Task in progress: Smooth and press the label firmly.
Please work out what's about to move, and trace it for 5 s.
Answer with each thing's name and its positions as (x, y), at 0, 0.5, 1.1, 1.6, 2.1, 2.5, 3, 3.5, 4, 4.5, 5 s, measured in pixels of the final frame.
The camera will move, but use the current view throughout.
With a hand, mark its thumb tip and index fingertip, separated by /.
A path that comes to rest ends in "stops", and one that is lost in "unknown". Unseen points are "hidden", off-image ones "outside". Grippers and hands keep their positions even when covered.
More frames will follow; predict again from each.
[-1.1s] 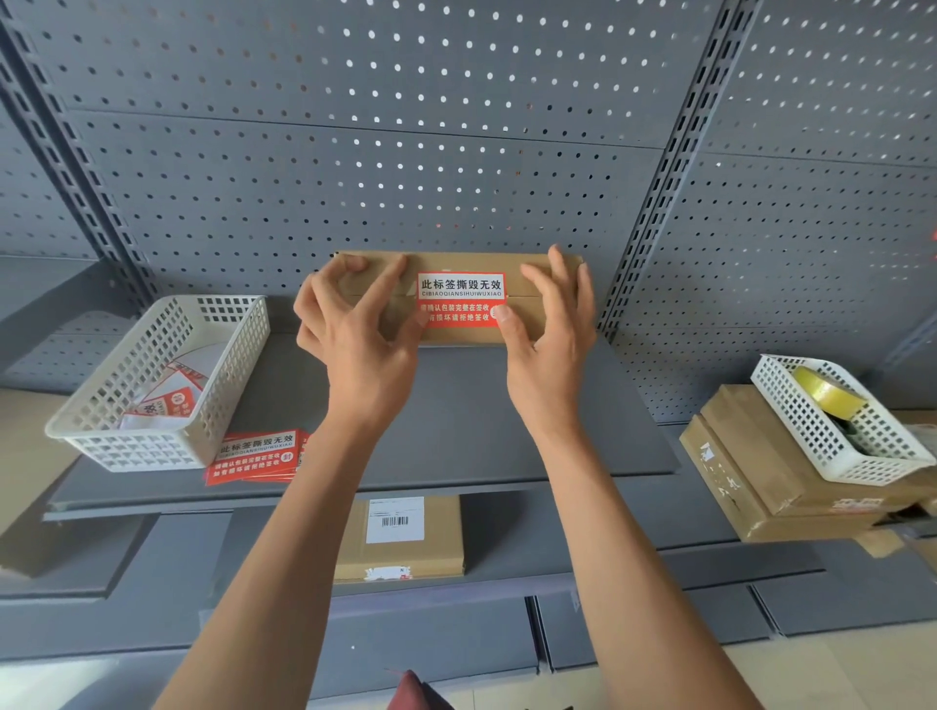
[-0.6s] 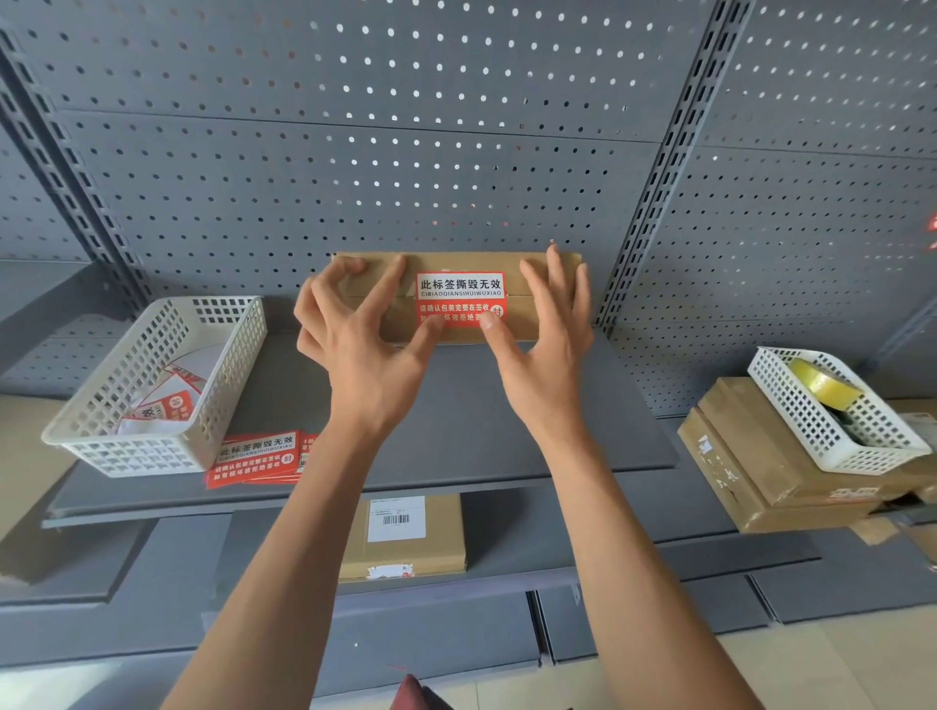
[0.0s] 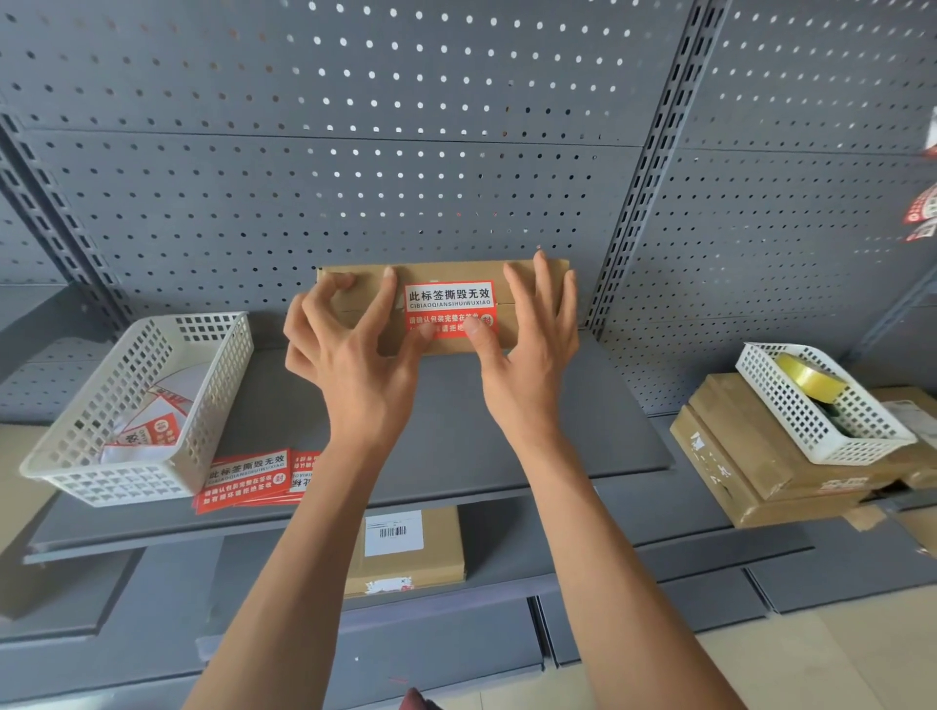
left hand: (432, 321)/(399, 274) (414, 311)/(394, 279) (419, 294)/(393, 292) (384, 297)/(389, 291) (428, 273)/(388, 293) (402, 290)/(392, 288) (406, 317)/(393, 292) (413, 348)/(392, 291) (432, 337)/(392, 297) (420, 331)/(393, 296) (405, 301)/(389, 304)
right hand: (471, 311)/(508, 269) (511, 305)/(512, 274) (475, 289)/(501, 267) (506, 302)/(504, 269) (449, 274)/(505, 274) (496, 275)/(515, 266) (496, 303)/(511, 278) (490, 337)/(504, 281) (472, 325)/(504, 279) (504, 318)/(515, 279) (484, 298)/(509, 275)

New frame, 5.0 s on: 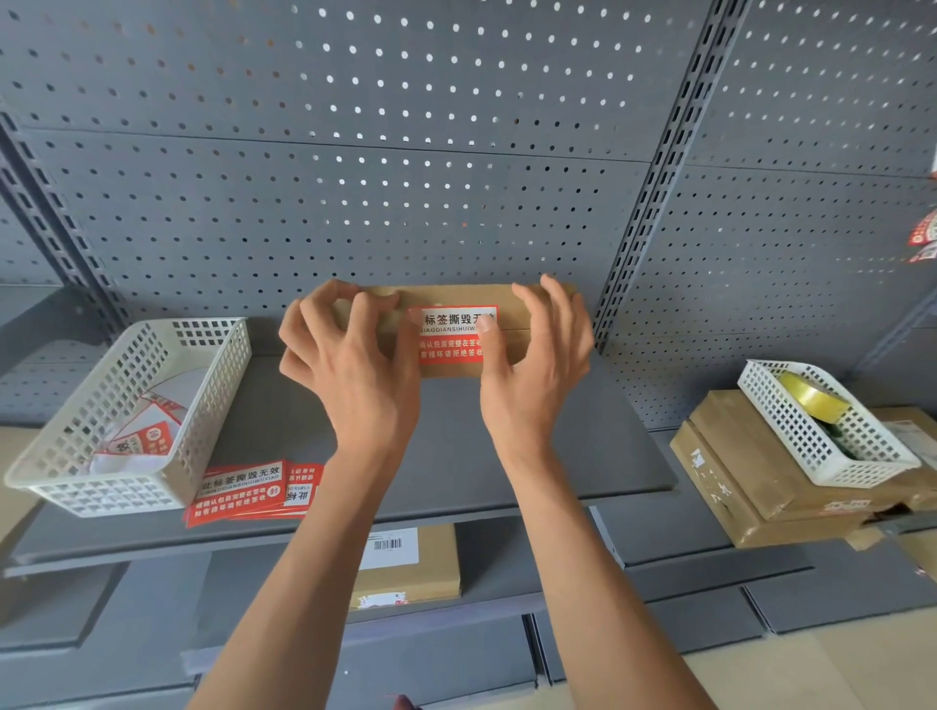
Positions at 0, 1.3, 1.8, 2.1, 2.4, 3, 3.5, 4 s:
brown cardboard box with red and white seal label: (451, 331) (451, 324) (451, 327) (452, 332) (452, 334) (454, 359) (445, 388) (449, 400)
left hand: (408, 313)/(392, 316) (400, 292)/(394, 303) (413, 342)/(396, 287) (425, 364)/(400, 294) (441, 356)/(404, 300) (403, 411)/(414, 345) (402, 476)/(406, 429) (376, 408)/(373, 437)
right hand: (488, 312)/(514, 289) (510, 288)/(513, 277) (500, 327)/(518, 285) (481, 342)/(520, 290) (467, 343)/(527, 287) (534, 372)/(524, 331) (543, 436)/(540, 402) (566, 430)/(561, 412)

